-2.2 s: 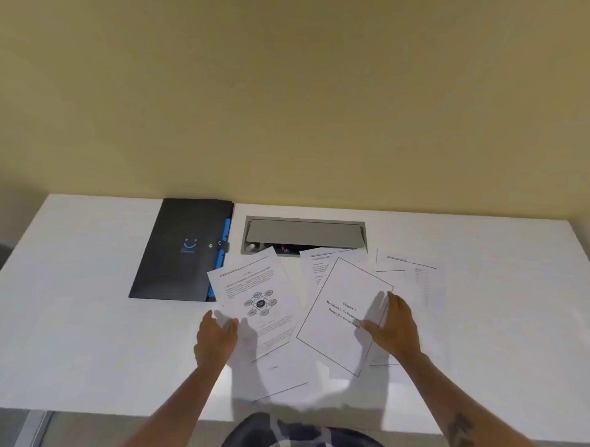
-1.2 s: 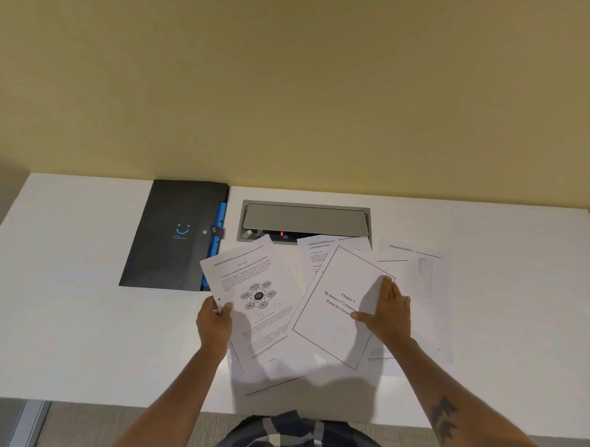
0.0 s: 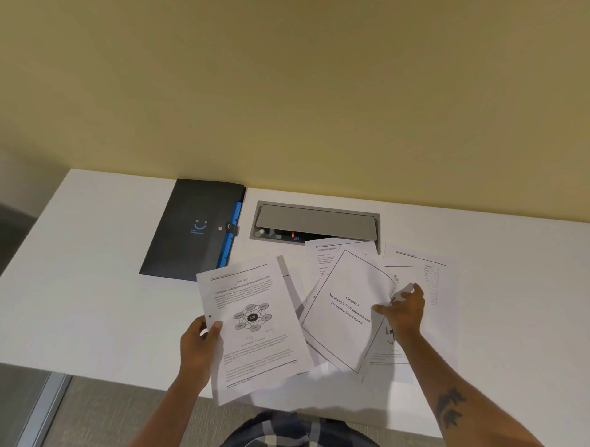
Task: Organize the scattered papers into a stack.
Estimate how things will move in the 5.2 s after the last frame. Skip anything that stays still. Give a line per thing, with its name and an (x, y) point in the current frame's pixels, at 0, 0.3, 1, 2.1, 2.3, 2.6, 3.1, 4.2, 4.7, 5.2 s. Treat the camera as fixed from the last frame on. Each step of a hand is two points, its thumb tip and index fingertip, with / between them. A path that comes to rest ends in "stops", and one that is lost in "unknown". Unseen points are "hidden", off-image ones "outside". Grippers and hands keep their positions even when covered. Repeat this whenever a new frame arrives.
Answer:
bordered chapter title page: (348, 310) (352, 309) (376, 333) (294, 350) (297, 349) (296, 353) (291, 346) (307, 335) (323, 339) (327, 353)
sheet with circular network diagram: (254, 323) (259, 330) (266, 338) hidden hidden hidden hidden hidden hidden hidden
sheet with three illustrations: (389, 330) (389, 330) (389, 330) (389, 330) (389, 330) (389, 330) (395, 316) (402, 323) (393, 352) hidden
left hand: (220, 324)/(219, 323) (225, 329)/(225, 328) (231, 330)/(234, 330) (237, 325)/(250, 324) (254, 326)/(261, 322) (266, 347)/(265, 334) (260, 348)/(261, 345) (275, 338)/(274, 329) (290, 338)/(290, 330) (295, 357)/(292, 345)
right hand: (373, 309)/(412, 288) (379, 310)/(408, 298) (412, 289)/(414, 293) (323, 318)/(326, 303) (323, 317)/(326, 304) (345, 312)/(346, 314) (397, 306)/(421, 259) (426, 310)/(429, 313) (393, 325)/(387, 315) (379, 319)/(368, 316)

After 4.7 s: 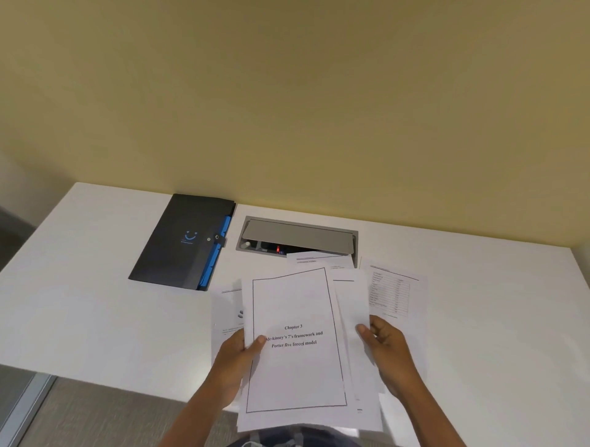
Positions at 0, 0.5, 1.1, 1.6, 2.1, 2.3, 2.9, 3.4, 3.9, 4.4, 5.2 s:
bordered chapter title page: (295, 341) (299, 355) (281, 359) (293, 344) (297, 340) (302, 342) (288, 347) (274, 351) (279, 346) (288, 345) (262, 353)
sheet with a small table: (395, 309) (395, 309) (390, 317) (395, 316) (371, 344) (361, 345) hidden hidden hidden hidden hidden
sheet with lists and text: (336, 314) (336, 314) (336, 314) (336, 314) (336, 314) (336, 314) (336, 314) (349, 327) (351, 335) (345, 348) hidden
sheet with text paragraphs: (319, 261) (319, 261) (319, 261) (319, 261) (319, 261) (319, 261) (319, 261) (319, 261) (319, 261) (319, 261) (324, 301)
left hand: (263, 337)/(265, 331) (267, 356)/(265, 345) (251, 368)/(251, 356) (260, 350)/(261, 340) (265, 346)/(268, 335) (268, 345)/(270, 335) (256, 360)/(259, 350) (242, 369)/(243, 359) (246, 362)/(250, 352) (253, 356)/(257, 346) (231, 375)/(232, 362)
right hand: (359, 326)/(353, 316) (346, 321)/(336, 318) (399, 322)/(422, 273) (413, 326)/(425, 305) (387, 335)/(380, 329) (363, 343)/(352, 334) (349, 316)/(360, 294) (360, 332)/(375, 282) (369, 335)/(373, 320) (350, 338)/(342, 332) (332, 315)/(341, 280)

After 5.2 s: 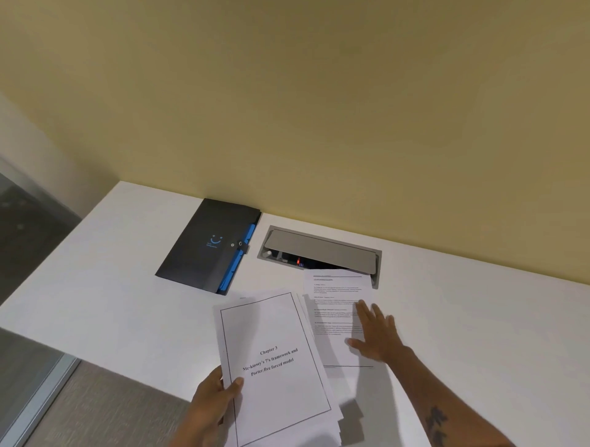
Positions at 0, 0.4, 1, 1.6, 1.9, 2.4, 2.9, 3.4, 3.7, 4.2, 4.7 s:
bordered chapter title page: (272, 366) (272, 364) (268, 368) (267, 361) (270, 357) (275, 359) (242, 367) (190, 386) (190, 391) (211, 372) (243, 357)
sheet with text paragraphs: (339, 320) (347, 362) (346, 362) (355, 377) (366, 378) (350, 377) hidden hidden hidden hidden hidden
sheet with two petal-like illustrations: hidden hidden hidden hidden hidden hidden hidden (253, 344) (253, 347) (270, 352) (292, 354)
left hand: (240, 383)/(242, 370) (240, 381)/(242, 369) (237, 386)/(239, 373) (237, 378)/(238, 365) (239, 375)/(242, 361) (241, 374)/(246, 359) (211, 391)/(213, 374) (162, 423)/(158, 409) (159, 427)/(154, 413) (179, 399)/(182, 382) (206, 375)/(212, 356)
right hand: (346, 335)/(359, 300) (353, 385)/(368, 344) (355, 356)/(375, 306) (371, 382)/(390, 342) (387, 373)/(393, 362) (348, 348)/(339, 340) (291, 340)/(283, 341) (265, 337)/(279, 285) (268, 345)/(278, 292) (300, 347)/(303, 350) (299, 346)/(289, 343)

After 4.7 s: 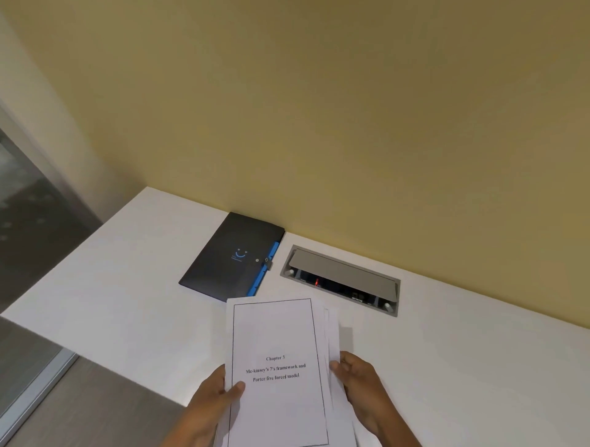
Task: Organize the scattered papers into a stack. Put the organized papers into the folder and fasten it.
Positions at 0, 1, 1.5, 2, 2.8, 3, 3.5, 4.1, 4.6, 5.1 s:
black folder with blue smiley and tabs: (233, 256) (233, 256) (233, 256) (233, 256) (233, 256) (236, 263) (244, 284) (257, 318) (287, 342) (295, 346)
bordered chapter title page: (277, 373) (325, 338) (325, 352) (319, 349) hidden hidden hidden (367, 348) (345, 350) (325, 351)
left hand: (240, 389)/(245, 370) (293, 340)/(287, 319) (293, 351)/(290, 332) (288, 346)/(287, 329) unknown
right hand: (333, 367)/(323, 363) (358, 350)/(365, 331) (347, 365)/(352, 351) (340, 363)/(348, 348) unknown

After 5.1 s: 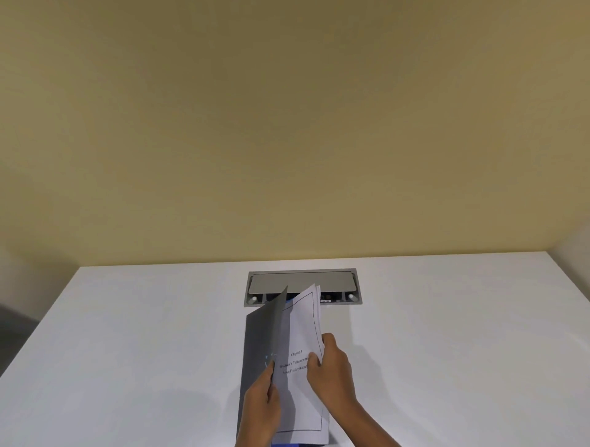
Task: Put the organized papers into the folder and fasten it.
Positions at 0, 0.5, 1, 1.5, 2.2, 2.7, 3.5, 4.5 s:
black folder with blue smiley and tabs: (267, 371) (276, 372) (280, 375) (280, 376) (280, 381) (280, 380) (269, 381) (199, 305)
bordered chapter title page: (297, 364) (289, 353) hidden hidden hidden hidden hidden hidden
left hand: (279, 379)/(269, 357) (279, 377)/(277, 361) (299, 382)/(295, 361) (306, 387)/(288, 359) (283, 401)/(264, 369) (282, 406)/(265, 373) (223, 409)/(225, 409) (165, 323)/(164, 327)
right hand: (311, 351)/(317, 339) (290, 357)/(296, 349) (321, 363)/(319, 365) (340, 382)/(338, 385) (311, 374)/(316, 371) (310, 371)/(314, 365) (304, 400)/(309, 393) (216, 333)/(228, 315)

